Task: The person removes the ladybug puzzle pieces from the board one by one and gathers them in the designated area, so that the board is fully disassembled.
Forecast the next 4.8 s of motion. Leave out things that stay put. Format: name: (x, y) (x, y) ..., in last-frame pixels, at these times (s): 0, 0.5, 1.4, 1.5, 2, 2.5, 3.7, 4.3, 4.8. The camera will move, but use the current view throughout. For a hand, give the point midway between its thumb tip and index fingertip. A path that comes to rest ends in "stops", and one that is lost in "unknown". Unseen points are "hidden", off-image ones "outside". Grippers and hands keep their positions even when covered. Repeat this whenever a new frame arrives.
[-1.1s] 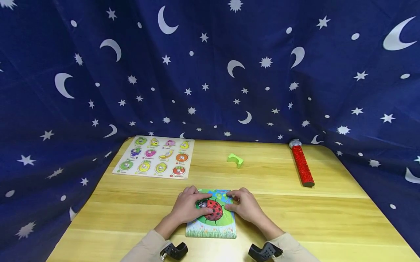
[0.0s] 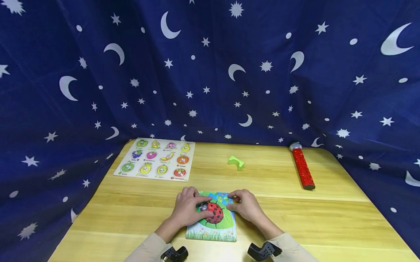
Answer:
blue and green corner jigsaw piece: (224, 201) (224, 201) (224, 200) (223, 200) (224, 200) (224, 200) (222, 200) (229, 198) (282, 206)
right hand: (232, 205) (232, 205) (232, 205) (232, 204) (231, 204) (231, 204) (228, 205) (239, 200) (292, 208)

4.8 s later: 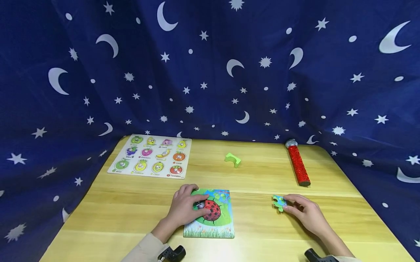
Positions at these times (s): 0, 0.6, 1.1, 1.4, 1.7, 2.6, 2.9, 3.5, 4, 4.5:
left hand: (213, 206) (213, 206) (213, 206) (213, 206) (213, 206) (212, 205) (209, 203) (206, 201) (206, 201) (203, 201)
right hand: (289, 205) (293, 204) (293, 204) (294, 205) (294, 205) (293, 205) (291, 205) (225, 200) (214, 203) (215, 205)

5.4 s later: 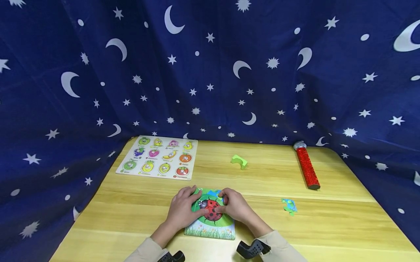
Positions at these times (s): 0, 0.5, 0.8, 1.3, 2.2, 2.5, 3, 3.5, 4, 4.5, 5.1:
blue, green and red edge jigsaw piece: (213, 197) (213, 196) (213, 196) (212, 196) (286, 196) (277, 201) (268, 202) stops
right hand: (221, 207) (223, 203) (224, 203) (225, 202) (302, 204) (293, 206) (283, 207) (287, 205) (278, 209) stops

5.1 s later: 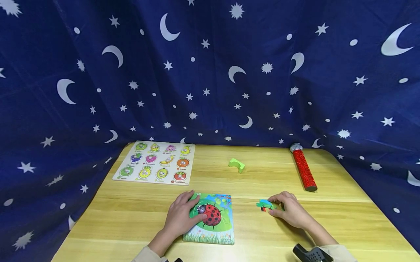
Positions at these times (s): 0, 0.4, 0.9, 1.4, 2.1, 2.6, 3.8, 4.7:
green corner jigsaw piece with ladybug head: (200, 200) (200, 200) (200, 200) (200, 200) (197, 201) (198, 201) (201, 198) (250, 187)
left hand: (207, 209) (207, 209) (207, 208) (207, 208) (202, 206) (202, 207) (203, 207) (195, 208)
right hand: (274, 209) (273, 208) (218, 207) (208, 207) (207, 211) (207, 211) (210, 199) (258, 190)

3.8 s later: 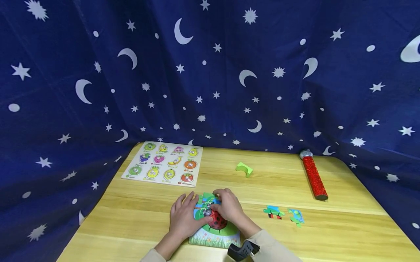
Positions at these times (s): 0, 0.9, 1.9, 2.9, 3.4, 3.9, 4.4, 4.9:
green corner jigsaw piece with ladybug head: (208, 201) (258, 191) (254, 208) stops
left hand: (209, 210) (202, 211) (200, 210) (200, 211) (199, 211) (200, 211) (200, 211) (205, 215)
right hand: (216, 202) (266, 196) (262, 210) (260, 213) (261, 212) (262, 212) (246, 211) (219, 224)

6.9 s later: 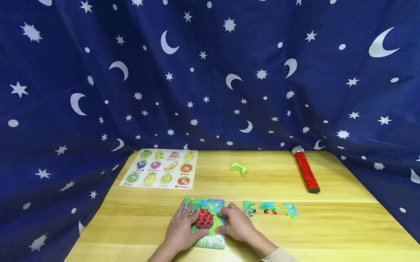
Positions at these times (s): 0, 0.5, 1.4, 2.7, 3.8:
red spotted and light green jigsaw piece: (214, 221) (214, 221) (213, 219) (212, 221) (300, 228)
right hand: (220, 228) (222, 227) (220, 225) (220, 228) (312, 232)

